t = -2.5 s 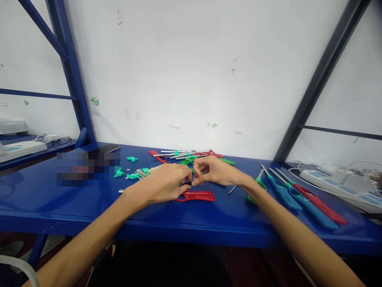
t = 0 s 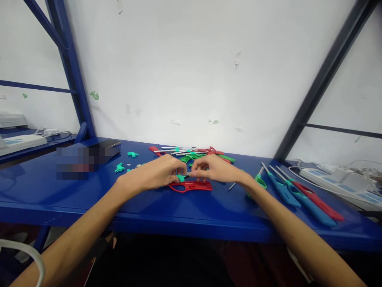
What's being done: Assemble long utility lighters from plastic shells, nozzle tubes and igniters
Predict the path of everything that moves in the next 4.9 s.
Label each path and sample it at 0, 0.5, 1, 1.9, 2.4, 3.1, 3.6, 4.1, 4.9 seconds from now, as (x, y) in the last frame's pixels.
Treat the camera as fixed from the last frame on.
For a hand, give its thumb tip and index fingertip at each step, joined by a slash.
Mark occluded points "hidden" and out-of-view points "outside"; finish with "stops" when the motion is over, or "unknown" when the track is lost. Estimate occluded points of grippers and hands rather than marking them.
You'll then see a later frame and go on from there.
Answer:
left hand: (184, 180)/(181, 178) (186, 182)/(178, 181) (185, 182)/(179, 180) (184, 181)/(178, 179) (182, 179)/(178, 177) (184, 181)/(180, 178) (184, 181)/(180, 179) (184, 179)/(183, 175) (178, 182)/(172, 180)
right hand: (188, 177)/(194, 179) (188, 179)/(193, 179) (189, 179)/(190, 177) (190, 179)/(193, 173) (187, 189)/(193, 182) (190, 192)/(195, 186) (190, 192)/(194, 186) (185, 188)/(186, 180) (186, 187)/(185, 182)

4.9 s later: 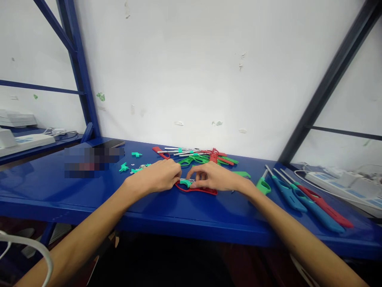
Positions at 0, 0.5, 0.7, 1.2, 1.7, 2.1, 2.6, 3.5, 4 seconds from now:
right hand: (189, 188)/(188, 183) (190, 188)/(189, 181) (189, 187)/(189, 180) (189, 187)/(189, 180) (188, 189)/(189, 182) (192, 198)/(191, 185) (194, 191)/(191, 184) (195, 195)/(191, 184) (194, 198)/(194, 186)

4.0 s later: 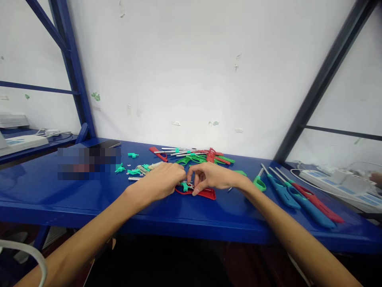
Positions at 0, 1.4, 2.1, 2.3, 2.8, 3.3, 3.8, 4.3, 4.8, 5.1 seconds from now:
red plastic lighter shell half: (200, 193) (196, 191) (193, 191) (193, 190) (195, 191) (195, 190) (194, 190) (197, 191) stops
left hand: (182, 187)/(177, 185) (170, 170)/(170, 176) (171, 183)/(165, 182) (173, 184)/(169, 180) (174, 185)/(168, 183) (177, 184)/(174, 180) (174, 185)/(170, 182) stops
right hand: (191, 198)/(190, 186) (188, 189)/(197, 188) (183, 197)/(184, 186) (184, 197)/(185, 187) (184, 198)/(178, 182) (185, 197)/(175, 186) (185, 197)/(174, 187) (185, 186)/(183, 185) (185, 185)/(186, 184) (186, 184)/(187, 185)

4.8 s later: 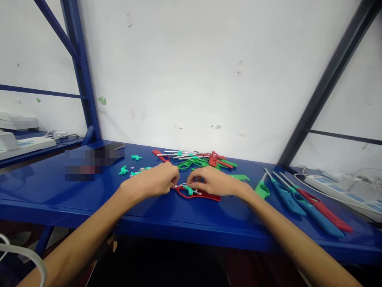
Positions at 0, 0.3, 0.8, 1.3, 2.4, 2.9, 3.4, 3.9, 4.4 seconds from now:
left hand: (177, 188)/(173, 186) (177, 188)/(173, 186) (177, 188)/(173, 185) (181, 192)/(180, 187) stops
right hand: (187, 188)/(189, 187) (188, 188)/(190, 188) (189, 198)/(190, 193) (193, 200)/(191, 192) (194, 201)/(200, 195) (193, 202)/(192, 192) (194, 202)/(192, 193) stops

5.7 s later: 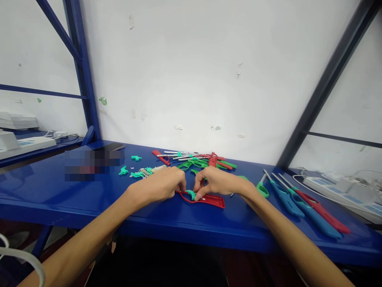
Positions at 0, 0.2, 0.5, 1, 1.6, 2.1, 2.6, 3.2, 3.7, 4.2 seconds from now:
right hand: (194, 203)/(197, 197) (194, 203)/(197, 195) (194, 203)/(191, 193) (193, 202)/(193, 192) (194, 203)/(196, 196) (194, 200)/(193, 191) (193, 198)/(194, 190) (191, 192)/(194, 193) stops

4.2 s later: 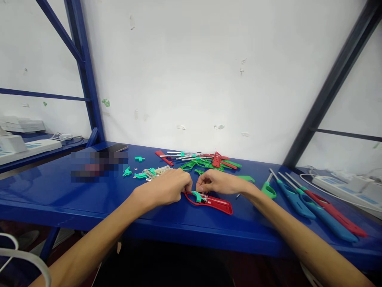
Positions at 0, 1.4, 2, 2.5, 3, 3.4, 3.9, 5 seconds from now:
right hand: (194, 193)/(199, 195) (198, 201)/(198, 194) (198, 199)/(199, 192) (199, 198)/(201, 194) (199, 200)/(201, 193) (199, 200)/(201, 193) (203, 197)/(206, 195) (200, 175)/(196, 172)

